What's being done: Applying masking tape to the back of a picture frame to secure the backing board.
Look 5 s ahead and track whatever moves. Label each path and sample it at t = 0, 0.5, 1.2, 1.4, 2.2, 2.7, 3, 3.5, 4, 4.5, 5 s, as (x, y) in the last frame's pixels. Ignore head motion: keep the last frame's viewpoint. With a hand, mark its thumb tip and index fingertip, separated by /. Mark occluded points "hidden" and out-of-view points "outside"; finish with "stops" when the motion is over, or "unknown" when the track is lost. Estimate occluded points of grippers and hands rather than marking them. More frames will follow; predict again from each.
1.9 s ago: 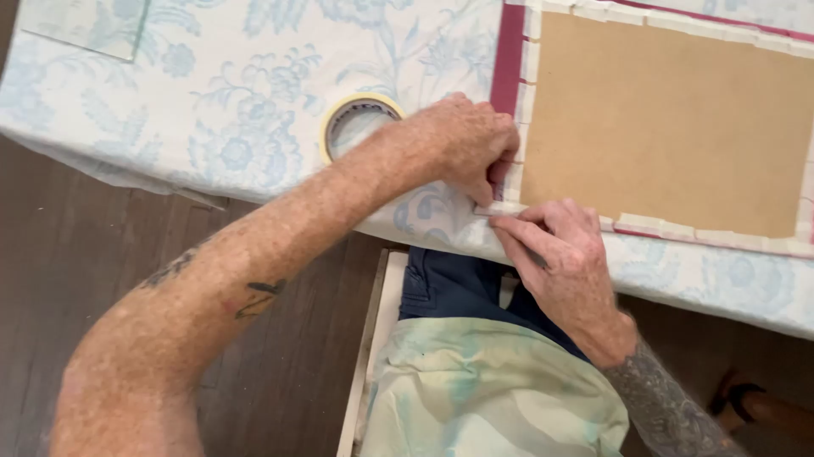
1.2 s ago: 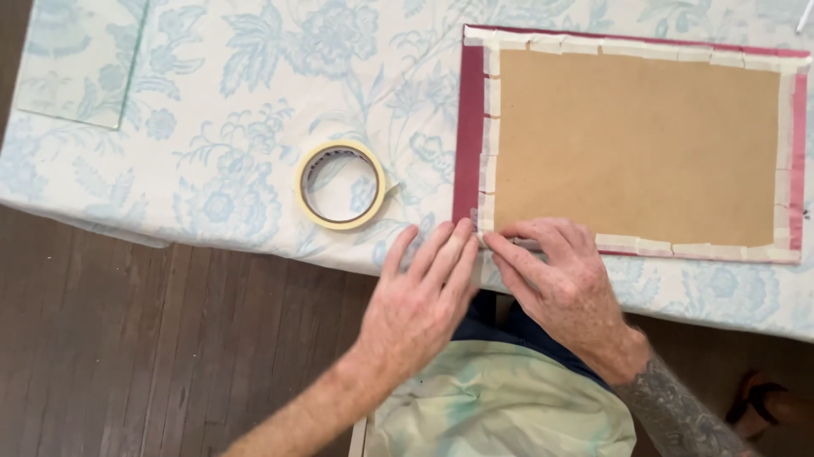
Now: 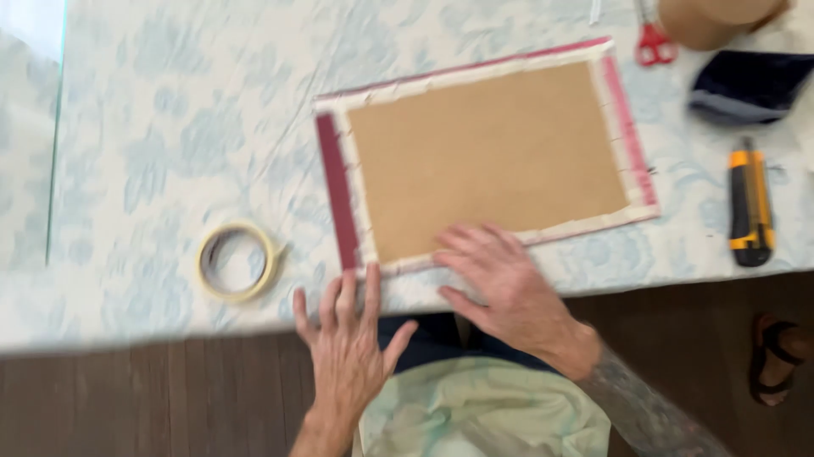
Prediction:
burgundy-covered backing board: (483, 155) (483, 155) (483, 158) (484, 158) (505, 108) (478, 22) (473, 26) (485, 31) (491, 216) (494, 23) outside
left hand: (417, 322)/(374, 268) (390, 175)/(355, 127) (337, 215)/(322, 203) (351, 255)/(327, 230) (235, 170)/(184, 95) outside outside outside (276, 295)/(285, 251) (256, 75)/(267, 54) outside
right hand: (439, 293)/(434, 257) (522, 193)/(528, 146) (627, 198)/(643, 163) (636, 206)/(649, 174) outside outside outside outside (709, 242)/(680, 203) (688, 70)/(686, 20) outside

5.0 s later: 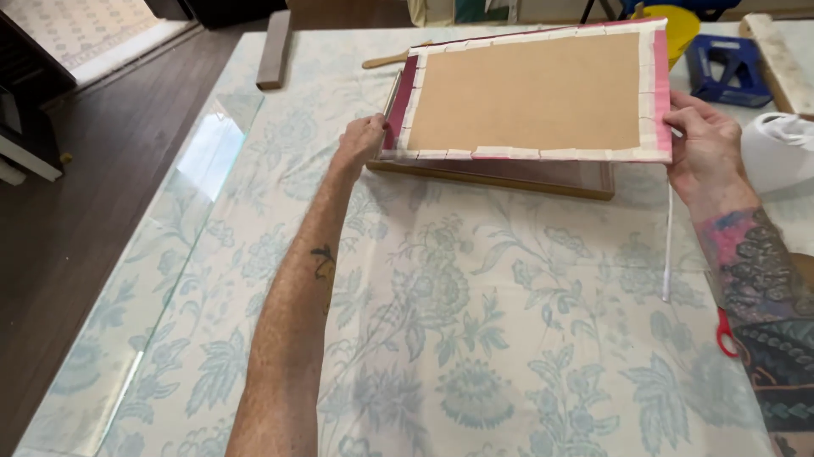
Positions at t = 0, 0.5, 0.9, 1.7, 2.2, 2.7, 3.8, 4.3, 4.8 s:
burgundy-covered backing board: (524, 96) (502, 111) (492, 137) outside outside outside outside outside outside
gold picture frame: (493, 135) (497, 126) (494, 143) outside outside stops
left hand: (378, 118)/(380, 140) (372, 137)/(374, 142) (370, 160)/(372, 160) outside outside outside/(385, 411) (410, 446)/(402, 387) outside/(388, 452) outside
right hand: (664, 117)/(662, 92) (620, 122)/(616, 106) (603, 149)/(597, 147) outside outside outside (722, 455)/(705, 400) outside outside

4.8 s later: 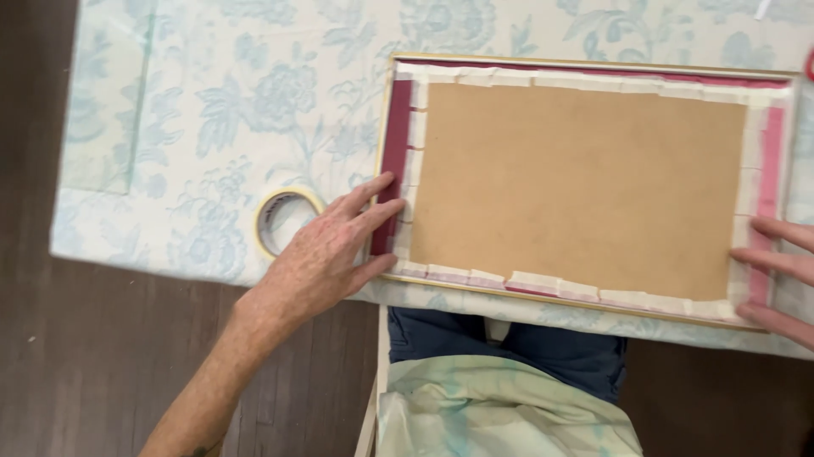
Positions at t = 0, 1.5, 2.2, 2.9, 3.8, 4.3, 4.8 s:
left hand: (390, 261)/(401, 203) (464, 293)/(483, 273) (438, 282)/(431, 250) (403, 189)/(406, 124) (426, 120)/(414, 79) (444, 102)/(429, 70) (498, 124)/(487, 72)
right hand: (744, 303)/(738, 248) (595, 302)/(569, 282) (695, 329)/(723, 298) (733, 245)/(762, 150) (769, 106)/(762, 80) (758, 95)/(736, 80) (710, 109)/(672, 79)

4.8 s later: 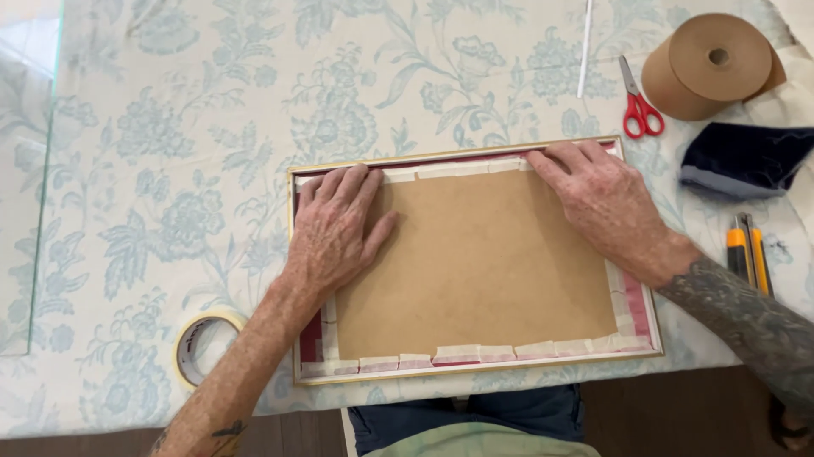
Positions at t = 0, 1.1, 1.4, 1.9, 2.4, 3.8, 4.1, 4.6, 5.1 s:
burgundy-covered backing board: (473, 258) (473, 258) (473, 258) (473, 258) (473, 258) (460, 99) (437, 66) (432, 115) (442, 126)
gold picture frame: (473, 258) (473, 258) (473, 258) (473, 258) (473, 258) (461, 88) (437, 66) (432, 115) (442, 127)
left hand: (399, 217)/(379, 175) (343, 383)/(343, 367) (323, 393)/(332, 372) (324, 390)/(340, 370) (323, 393)/(313, 362) (200, 106)/(244, 90) (191, 58)/(243, 50) (203, 108)/(240, 98) (199, 129)/(242, 109)
right hand: (565, 176)/(530, 158) (663, 341)/(644, 330) (634, 368)/(633, 353) (641, 364)/(629, 347) (638, 371)/(636, 347) (728, 73)/(688, 37) (684, 9)/(638, 22) (652, 57)/(629, 60) (675, 73)/(640, 74)

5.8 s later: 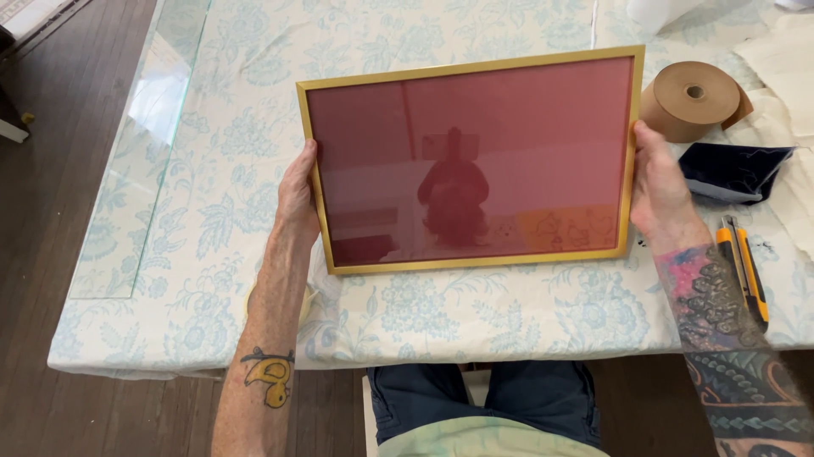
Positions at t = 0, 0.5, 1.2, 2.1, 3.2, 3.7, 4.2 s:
burgundy-covered backing board: (471, 165) (462, 169) (461, 169) (476, 170) (479, 172) (478, 130) (474, 161)
gold picture frame: (471, 165) (462, 169) (461, 169) (476, 169) (479, 171) (477, 123) (474, 160)
left hand: (310, 144)/(332, 140) (298, 96)/(330, 104) (302, 95)/(325, 117) (296, 72)/(305, 121) (290, 74)/(317, 115) (231, 63)/(285, 86) (274, 60)/(317, 90)
right hand: (638, 119)/(609, 120) (637, 61)/(593, 72) (632, 60)/(605, 67) (645, 42)/(609, 60) (662, 38)/(619, 48) (746, 1)/outside (657, 9)/(629, 27)

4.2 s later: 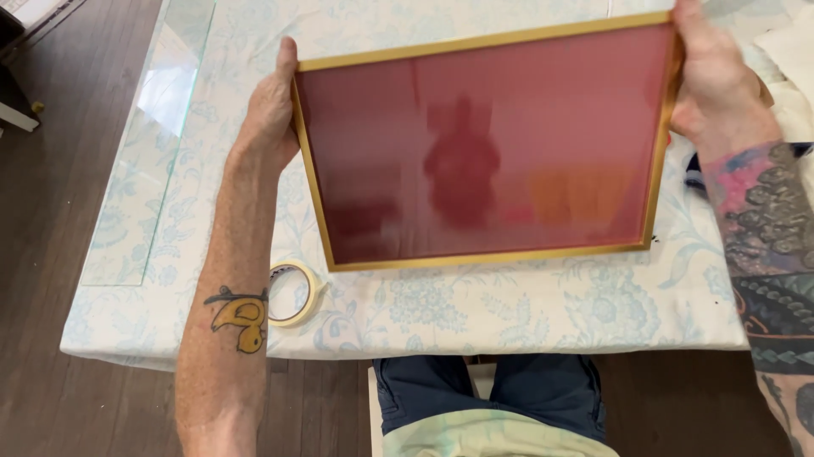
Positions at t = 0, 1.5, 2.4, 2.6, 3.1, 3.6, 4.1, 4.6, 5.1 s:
burgundy-covered backing board: (486, 150) (475, 120) (481, 213) stops
gold picture frame: (486, 149) (494, 106) (481, 212) stops
left hand: (288, 40)/(329, 74) (274, 96)/(298, 117) (388, 307)/(366, 270) (383, 313)/(375, 297) (367, 310)/(377, 296) (405, 302)/(380, 261) (421, 191)/(400, 154) (420, 191)/(410, 154) (417, 192)/(412, 149)
right hand: outside/(649, 13) (756, 34)/(710, 59) unknown

